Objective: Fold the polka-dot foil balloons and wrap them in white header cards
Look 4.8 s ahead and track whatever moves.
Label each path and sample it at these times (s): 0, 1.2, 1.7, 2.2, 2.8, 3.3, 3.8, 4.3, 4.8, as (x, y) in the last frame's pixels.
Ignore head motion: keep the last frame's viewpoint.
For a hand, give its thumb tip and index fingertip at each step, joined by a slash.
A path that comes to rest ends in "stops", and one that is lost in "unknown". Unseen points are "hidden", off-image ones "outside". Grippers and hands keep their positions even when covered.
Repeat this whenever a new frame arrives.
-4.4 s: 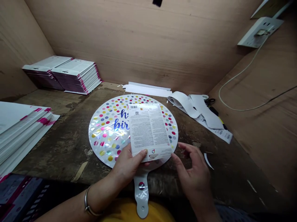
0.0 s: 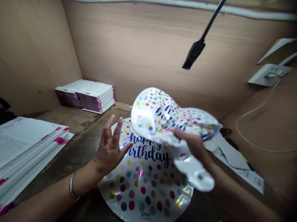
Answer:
polka-dot foil balloon: hidden (146, 151) (147, 141) (144, 144) (148, 143) (149, 144) (155, 145) (149, 177) (148, 173)
left hand: (132, 146)/(124, 123) (114, 136)/(112, 140) (116, 137)/(110, 139) (151, 178)/(155, 159) (149, 180)/(153, 160) (131, 156)/(135, 146) (149, 163)/(154, 156) (129, 186)/(138, 175) (117, 161)/(123, 161)

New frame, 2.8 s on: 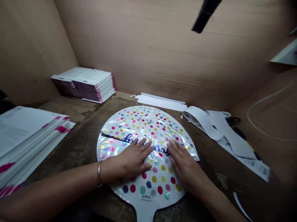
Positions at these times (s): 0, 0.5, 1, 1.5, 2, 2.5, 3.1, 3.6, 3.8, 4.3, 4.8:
polka-dot foil balloon: (148, 133) (150, 133) (156, 134) (149, 164) (149, 160) (145, 139) (144, 142) (144, 144) (145, 141) (142, 144) (154, 124)
left hand: (149, 167)/(154, 148) (131, 145)/(136, 135) (150, 151)/(155, 144) (130, 172)/(138, 163) (118, 149)/(124, 149) (120, 144)/(120, 140) (119, 160)/(123, 158) (147, 157)/(145, 138) (146, 157)/(144, 138) (127, 133)/(119, 126) (141, 113)/(142, 112)
right hand: (176, 159)/(172, 144) (165, 161)/(161, 147) (177, 171)/(168, 164) (177, 174)/(168, 156) (171, 162)/(165, 156) (166, 141)/(169, 148) (165, 143)/(169, 150) (168, 143)/(171, 145) (152, 152)/(151, 139) (148, 155)/(149, 141) (170, 118)/(170, 111)

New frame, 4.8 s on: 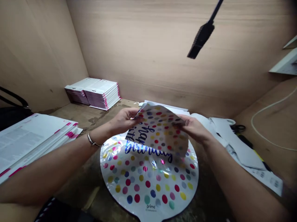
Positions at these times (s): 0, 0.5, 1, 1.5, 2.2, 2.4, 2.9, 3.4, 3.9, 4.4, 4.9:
polka-dot foil balloon: (158, 131) (148, 171) (150, 154) (150, 172) (146, 163) (149, 158) (148, 157) (156, 157) (161, 164) (150, 182) (151, 160)
left hand: (145, 121)/(147, 119) (125, 167)/(132, 169) (128, 154)/(126, 159) (129, 172)/(131, 169) (124, 164)/(126, 166) (126, 158)/(125, 159) (131, 155)/(136, 150) (149, 162)/(152, 146) (149, 169)/(154, 149) (138, 177)/(147, 178) (135, 170)/(135, 172)
right hand: (173, 125)/(173, 118) (175, 184)/(164, 174) (173, 163)/(171, 164) (187, 176)/(180, 175) (175, 180)/(165, 176) (170, 164)/(170, 169) (167, 161)/(169, 166) (171, 159)/(168, 147) (160, 154)/(162, 153) (168, 191)/(153, 171) (163, 173)/(161, 176)

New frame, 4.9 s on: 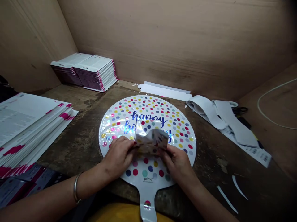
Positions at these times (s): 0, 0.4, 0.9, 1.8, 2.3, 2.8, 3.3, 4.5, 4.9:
polka-dot foil balloon: (150, 139) (148, 138) (148, 136) (153, 148) (178, 148) (207, 149) (156, 151) (179, 159) (174, 157)
white printed header card: (24, 116) (24, 116) (24, 116) (24, 116) outside (148, 154) (130, 144) (146, 150) (145, 150)
left hand: (135, 148)/(135, 150) (136, 141)/(136, 137) (144, 155)/(149, 142) (122, 139)/(126, 136) (8, 129)/(12, 129) (139, 172)/(145, 157) (138, 176)/(150, 134) (138, 173)/(150, 133) (138, 173)/(149, 132)
right hand: (162, 150)/(160, 153) (160, 143)/(158, 145) (162, 151)/(150, 139) (158, 150)/(157, 139) unknown

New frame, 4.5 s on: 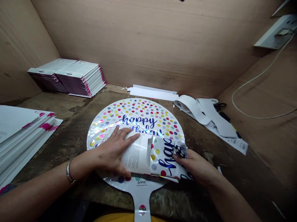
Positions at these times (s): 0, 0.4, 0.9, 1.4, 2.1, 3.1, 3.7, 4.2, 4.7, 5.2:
polka-dot foil balloon: (168, 158) (164, 157) (151, 152) (155, 157) hidden hidden hidden hidden hidden hidden
white printed header card: (135, 153) (134, 153) (133, 153) (134, 152) (143, 151) (143, 147) stops
left hand: (129, 178)/(139, 135) (129, 178)/(139, 135) (129, 177)/(139, 135) (130, 179)/(141, 136) (141, 178)/(146, 154) (134, 166)/(140, 155) (133, 165)/(139, 154) (133, 165)/(139, 155) (133, 165)/(138, 155) (130, 165)/(138, 157)
right hand: (171, 155)/(169, 157) (168, 155)/(170, 146) (146, 158)/(138, 150) (157, 156)/(158, 163) (159, 165)/(154, 158) (144, 162)/(140, 165) (143, 159)/(138, 157) (143, 160)/(138, 159) (140, 161)/(139, 163) unknown

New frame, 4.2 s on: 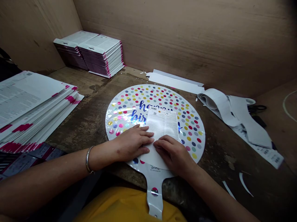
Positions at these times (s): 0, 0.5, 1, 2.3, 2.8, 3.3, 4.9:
white printed header card: (161, 136) (161, 136) (162, 134) (163, 129) (173, 126) (171, 128) (98, 34)
left hand: (148, 151)/(155, 142) (148, 150)/(155, 143) (146, 150)/(155, 144) (150, 144)/(152, 122) (172, 146)/(167, 137) (173, 149)/(166, 138) (103, 48)/(101, 44)

